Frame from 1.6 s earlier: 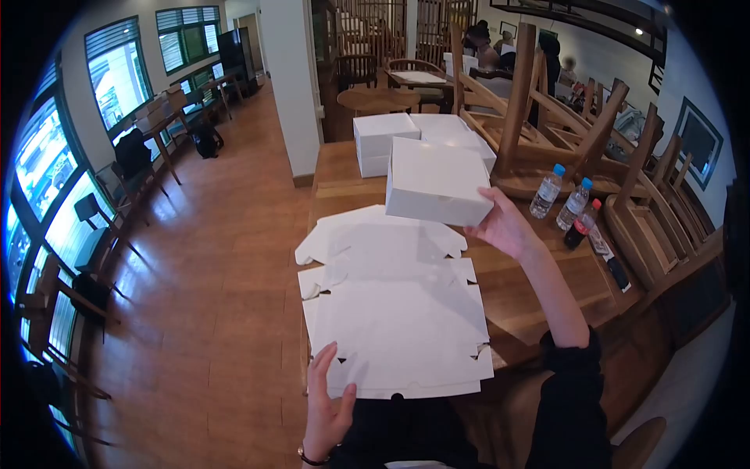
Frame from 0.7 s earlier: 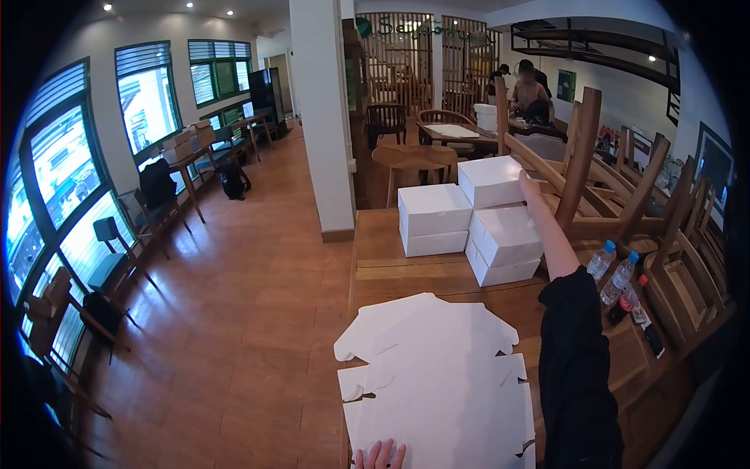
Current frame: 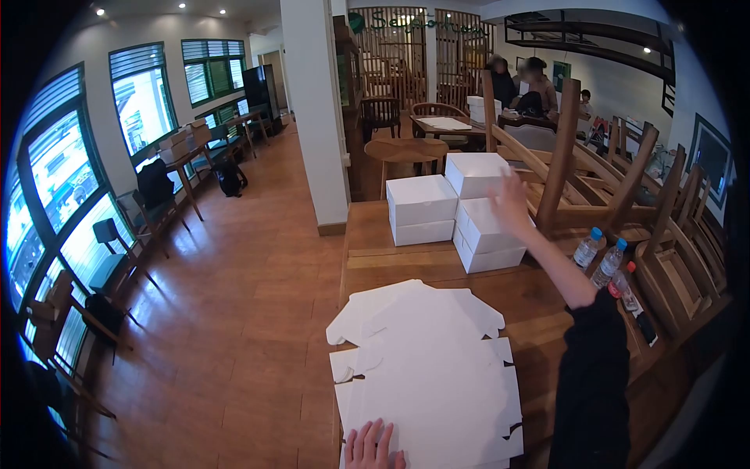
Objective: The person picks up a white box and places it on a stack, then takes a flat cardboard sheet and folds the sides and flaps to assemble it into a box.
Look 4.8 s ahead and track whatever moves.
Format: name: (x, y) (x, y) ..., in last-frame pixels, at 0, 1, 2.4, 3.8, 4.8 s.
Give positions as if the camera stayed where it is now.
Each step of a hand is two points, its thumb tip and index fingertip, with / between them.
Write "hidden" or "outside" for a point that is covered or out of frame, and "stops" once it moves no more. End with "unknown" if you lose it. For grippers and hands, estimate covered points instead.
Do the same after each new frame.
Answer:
left hand: (399, 453)/(388, 424) outside/(383, 443) (400, 457)/(391, 451) (386, 445)/(378, 419) (425, 459)/(420, 436)
right hand: (486, 189)/(502, 168) outside/(450, 450) (469, 458)/(463, 445) (484, 463)/(478, 444) (462, 440)/(469, 430)

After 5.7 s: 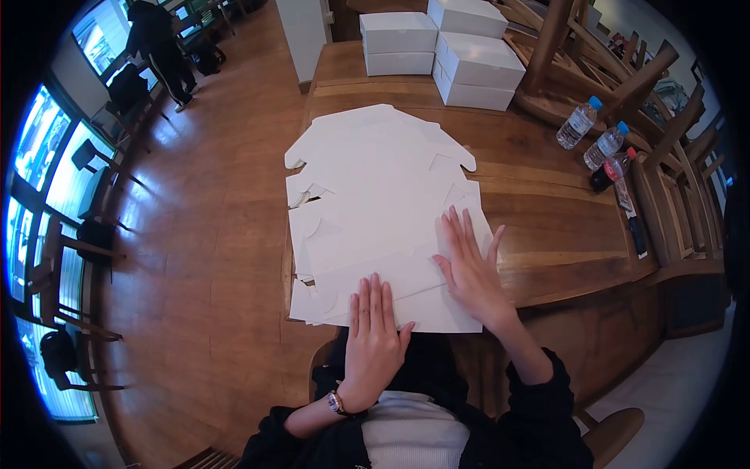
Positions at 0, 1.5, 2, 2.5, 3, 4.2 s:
flat white cardboard box sheet: (384, 223) (396, 236) (397, 247) (425, 226) (422, 222) (395, 267)
left hand: (405, 321)/(384, 284) (376, 321)/(387, 301) (364, 327)/(369, 314) (406, 352)/(398, 301) (409, 308)/(415, 264) (363, 330)/(366, 318)
right hand: (434, 260)/(441, 219) (428, 327)/(422, 295) (494, 250)/(478, 276) (481, 255)/(480, 243) (484, 258)/(486, 238) (463, 284)/(450, 243)

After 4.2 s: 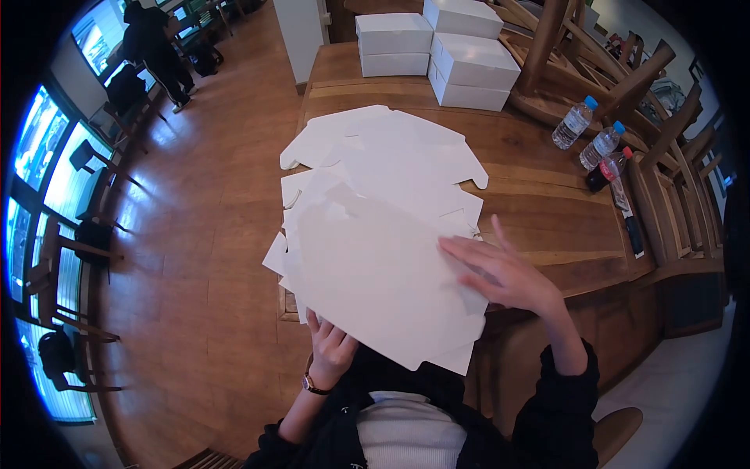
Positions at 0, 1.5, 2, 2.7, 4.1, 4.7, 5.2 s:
flat white cardboard box sheet: (389, 267) (382, 269) (408, 247) (406, 246) (384, 253) stops
left hand: (358, 330)/(360, 318) (345, 325)/(350, 312) (315, 305)/(330, 297) (319, 308)/(332, 301) (333, 314)/(341, 298) stops
right hand: (457, 284)/(444, 243) (426, 366)/(396, 307) (501, 207)/(500, 189) (487, 217)/(487, 201) (400, 220)/(398, 191) (381, 208)/(383, 172) (398, 268)/(385, 212)

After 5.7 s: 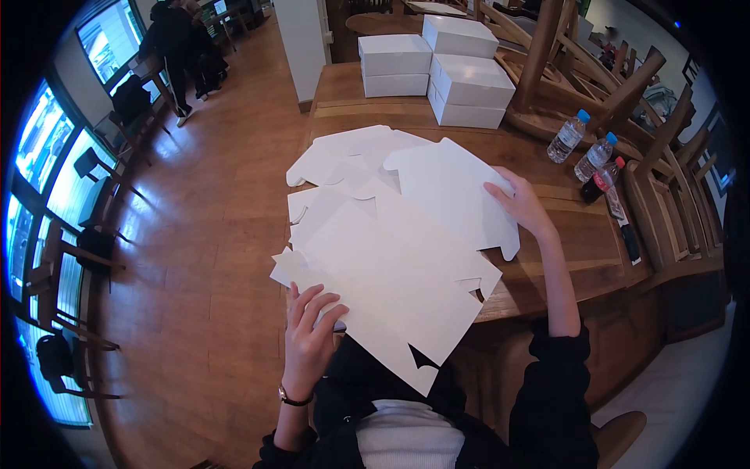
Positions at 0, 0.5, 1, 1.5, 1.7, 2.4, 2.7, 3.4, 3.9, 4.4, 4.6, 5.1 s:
flat white cardboard box sheet: (404, 256) (403, 256) (403, 255) (403, 254) (401, 253) (403, 255) (409, 257) (409, 256) (422, 253) (423, 239) (416, 235) (410, 233)
left hand: (331, 322)/(342, 309) (338, 322)/(343, 308) (339, 322)/(345, 308) (337, 319)/(346, 307) (336, 318)/(345, 308) (334, 320)/(344, 310) (338, 325)/(349, 308) (343, 332)/(359, 310) (390, 373)/(406, 359) (360, 346)/(377, 319) (361, 343)/(377, 318) (365, 292)/(351, 272)
right hand: (485, 186)/(483, 172) (477, 201)/(472, 181) (473, 190)/(470, 173) (454, 190)/(458, 175) (446, 187)/(449, 170) (453, 198)/(458, 165) (467, 209)/(477, 183) (492, 215)/(499, 207) (523, 206)/(522, 200) (442, 299)/(438, 256) (403, 364)/(388, 309) (387, 311)/(380, 264)

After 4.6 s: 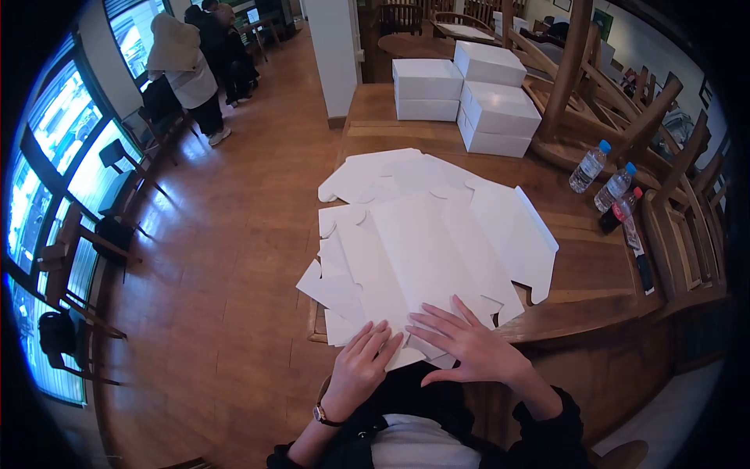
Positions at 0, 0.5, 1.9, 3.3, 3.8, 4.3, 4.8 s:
left hand: (381, 358)/(399, 335) (389, 310)/(378, 289) (429, 350)/(432, 321) (432, 354)/(448, 333) (457, 363)/(466, 329) (464, 360)/(469, 325) unknown
right hand: (421, 380)/(411, 326) (410, 329)/(407, 284) (434, 285)/(440, 285) (482, 331)/(484, 321) (469, 298)/(473, 282) (493, 371)/(496, 323) (509, 318)/(511, 312)

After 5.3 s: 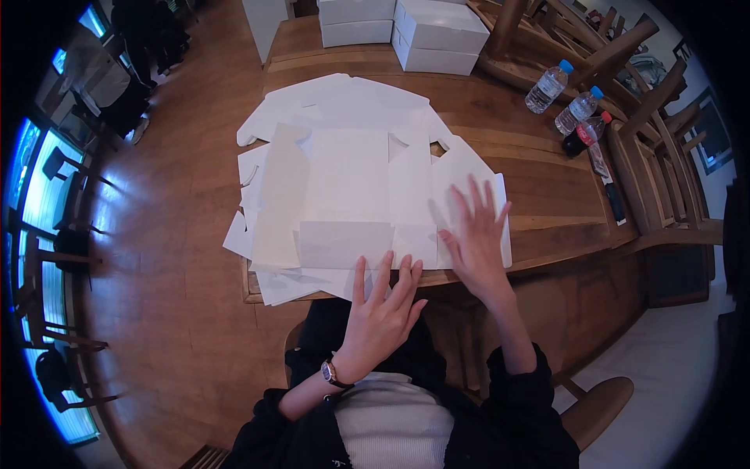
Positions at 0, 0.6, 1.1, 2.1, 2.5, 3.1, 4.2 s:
flat white cardboard box sheet: (377, 199) (383, 205) (381, 241) (352, 242) (367, 219) stops
left hand: (417, 300)/(419, 262) (393, 315)/(404, 286) (387, 339)/(345, 276) (277, 280)/(228, 247) (317, 319)/(318, 299) (308, 286)/(302, 282) (325, 313)/(326, 275)
right hand: (443, 229)/(454, 189) (533, 238)/(538, 211) (400, 379)/(463, 309) (431, 319)/(417, 317) (357, 309)/(338, 292) (329, 273)/(326, 242) (406, 318)/(386, 262)

